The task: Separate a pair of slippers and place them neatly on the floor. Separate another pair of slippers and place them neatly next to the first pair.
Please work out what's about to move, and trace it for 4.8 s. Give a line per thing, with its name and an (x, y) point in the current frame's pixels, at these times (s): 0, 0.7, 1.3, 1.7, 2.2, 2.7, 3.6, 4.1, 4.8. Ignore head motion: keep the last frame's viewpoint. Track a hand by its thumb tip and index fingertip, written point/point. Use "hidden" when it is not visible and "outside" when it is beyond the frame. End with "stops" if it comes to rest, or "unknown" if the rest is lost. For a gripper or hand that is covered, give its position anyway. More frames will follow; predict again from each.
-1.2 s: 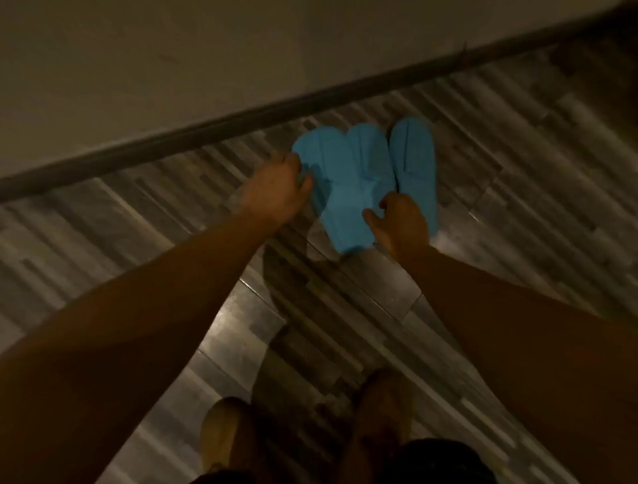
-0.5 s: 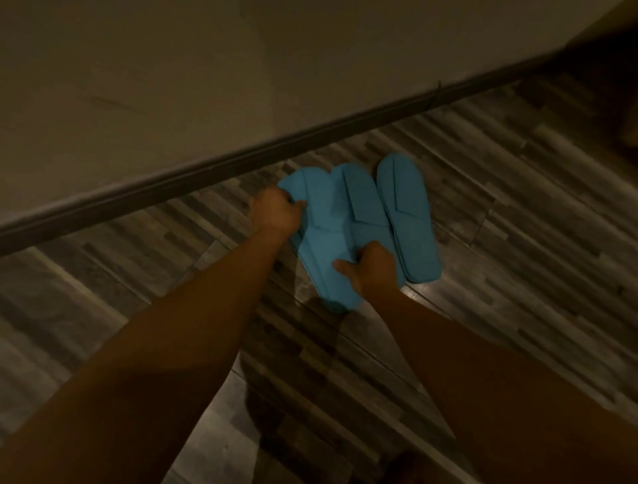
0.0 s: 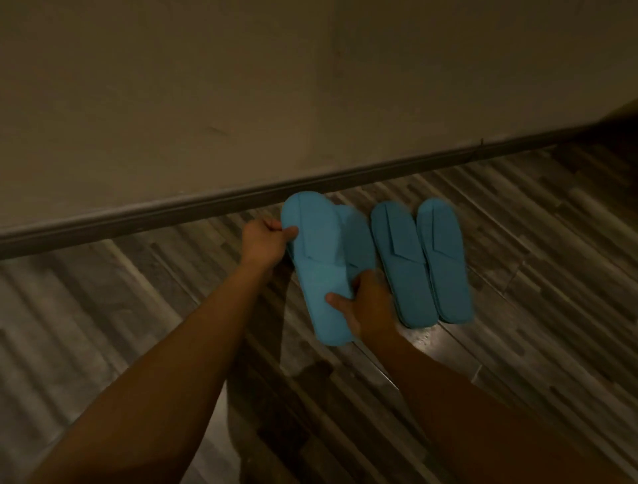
light blue slipper: (320, 267) (261, 278) (262, 277) (261, 278) (258, 273) (258, 273) (261, 277) (263, 277) (260, 272)
light blue slipper: (358, 257) (358, 257) (358, 257) (358, 257) (354, 273) (350, 268) (313, 263) stops
left hand: (294, 230)/(284, 233) (232, 238)/(221, 243) (272, 340)/(249, 271) (279, 320)/(255, 262) (335, 238)/(315, 240) (328, 234)/(320, 230) (281, 317)/(261, 257) (283, 323)/(264, 257) (351, 270)/(336, 229)
right hand: (326, 295)/(349, 288) (263, 300)/(291, 288) (279, 345)/(288, 282) (293, 324)/(309, 275) (356, 312)/(384, 306) (348, 316)/(372, 306) (320, 318)/(330, 260) (313, 323)/(319, 264) (404, 305)/(423, 279)

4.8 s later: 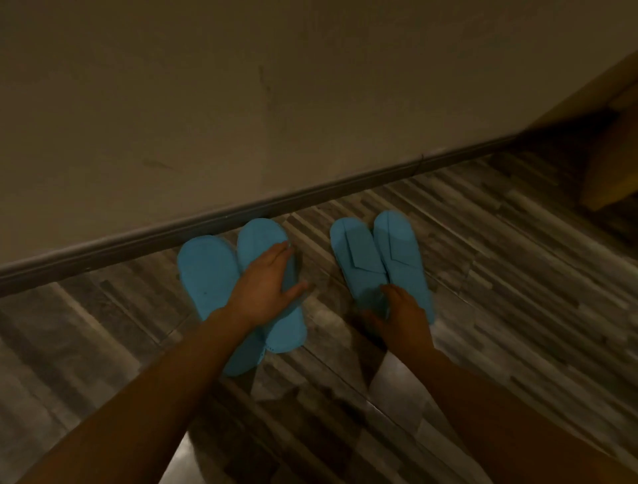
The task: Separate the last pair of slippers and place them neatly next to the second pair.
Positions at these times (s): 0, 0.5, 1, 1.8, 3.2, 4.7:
light blue slipper: (363, 274) (366, 276) (365, 273) (345, 254) stops
light blue slipper: (404, 266) (405, 269) (404, 267) (379, 243) stops
left hand: (307, 286)/(291, 248) (386, 305)/(369, 252) (400, 332)/(383, 267) (387, 304)/(359, 248) (259, 356)/(240, 287) (250, 367)/(224, 295)
right hand: (365, 315)/(381, 287) (421, 316)/(414, 260) (419, 331)/(405, 263) (405, 299)/(380, 241) (296, 333)/(284, 268) (275, 346)/(265, 280)

